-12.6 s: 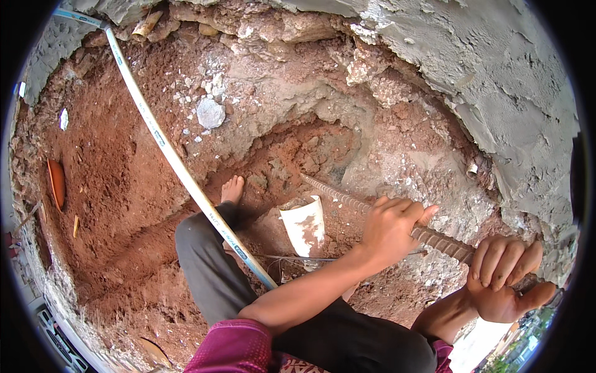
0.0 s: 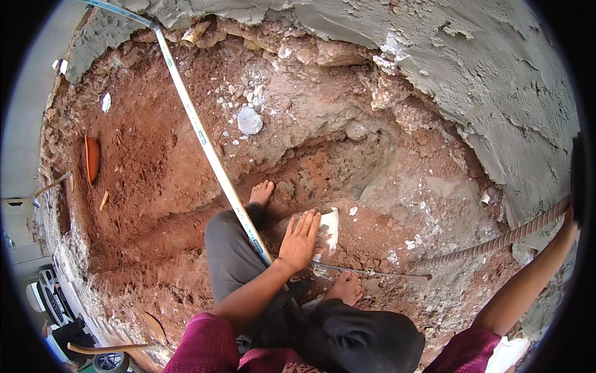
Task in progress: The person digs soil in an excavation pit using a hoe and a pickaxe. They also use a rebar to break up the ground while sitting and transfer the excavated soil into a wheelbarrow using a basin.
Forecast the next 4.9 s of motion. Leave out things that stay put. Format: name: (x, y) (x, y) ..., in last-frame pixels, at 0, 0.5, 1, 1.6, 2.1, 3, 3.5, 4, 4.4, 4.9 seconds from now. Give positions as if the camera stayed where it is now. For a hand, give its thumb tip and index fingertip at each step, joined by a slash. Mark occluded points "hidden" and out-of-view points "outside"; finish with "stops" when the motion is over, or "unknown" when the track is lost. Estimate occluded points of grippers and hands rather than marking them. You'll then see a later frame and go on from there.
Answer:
ribbed steel rebar: hidden (569, 210) (551, 230) stops
hoe with wooden handle: (116, 349) (116, 349) (116, 349) (116, 349) (116, 349) (119, 357) (119, 350) (80, 302) (73, 213) (127, 235)
left hand: (321, 247)/(315, 215) (322, 246)/(322, 216) (317, 239)/(317, 214) (332, 232)/(330, 208) (259, 247)/(260, 230) (128, 362)/(133, 367) (128, 355)/(131, 355) (88, 316)/(92, 316) (62, 289)/(64, 282) (70, 264)/(72, 254)

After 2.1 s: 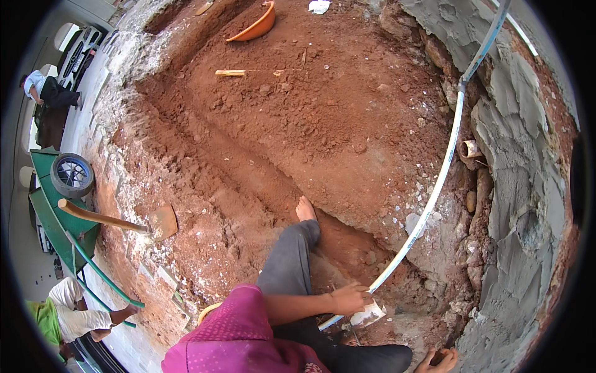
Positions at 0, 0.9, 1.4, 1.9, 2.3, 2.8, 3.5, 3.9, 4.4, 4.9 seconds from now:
hoe with wooden handle: (114, 222) (109, 224) (119, 224) (140, 186) (292, 169) (374, 308) (396, 295) (380, 331) (261, 246) (345, 252)
left hand: (364, 312)/(371, 302) (112, 231)/(110, 235) (120, 229)/(124, 231) (129, 196)/(135, 197) (148, 195)/(157, 184) (224, 215)/(236, 202) (338, 241)/(339, 237) (289, 250)/(291, 242) (223, 132)/(232, 137) (277, 190)/(280, 185)
right hand: (433, 348)/(444, 350) (366, 209)/(384, 201) (320, 191)/(340, 183) (298, 176)/(318, 182) (338, 201)/(331, 215) (410, 301)/(398, 305) (418, 297)/(415, 299) (404, 328)/(399, 327) (295, 240)/(292, 240) (360, 252)/(358, 256)

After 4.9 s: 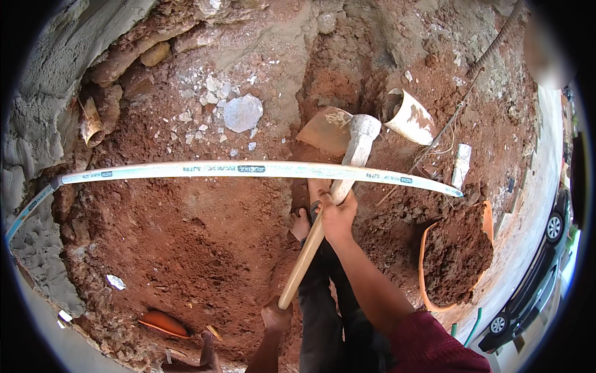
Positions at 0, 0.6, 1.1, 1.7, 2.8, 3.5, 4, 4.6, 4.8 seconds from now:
hoe with wooden handle: (331, 207) (359, 115) (357, 111) (348, 128) (352, 120) (347, 160) (340, 209) (321, 244) (326, 243)
left hand: (290, 301)/(284, 301) (328, 197)/(323, 193) (331, 181)/(328, 179) (338, 212)/(334, 214) (334, 202)/(328, 198) (353, 240)/(347, 246) (353, 291)/(342, 297) (338, 314)/(328, 320) (340, 317)/(331, 321)
right hand: (322, 189)/(328, 188) (354, 85)/(363, 84) (355, 78)/(370, 74) (341, 97)/(354, 92) (346, 98)/(355, 99) (335, 109)/(345, 107) (328, 169)/(334, 162) (311, 204)/(320, 200) (315, 206)/(320, 200)

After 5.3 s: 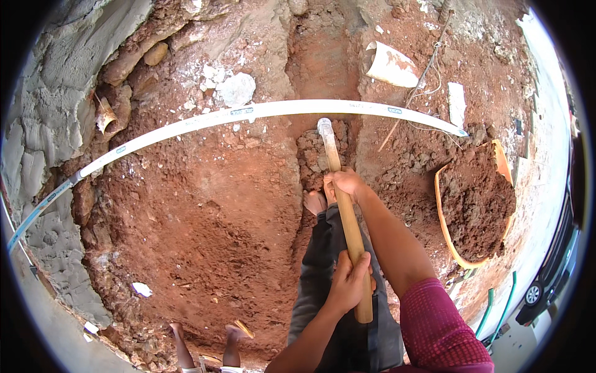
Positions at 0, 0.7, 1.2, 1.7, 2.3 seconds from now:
hoe with wooden handle: (345, 205) (382, 235) (476, 310) (435, 310) (467, 349)
left hand: (366, 252)/(364, 260) (433, 316)/(407, 283) unknown
right hand: (326, 176)/(329, 177) (351, 197)/(352, 199) (448, 272)/(443, 273) (411, 265)/(407, 257) (458, 291)/(451, 280)

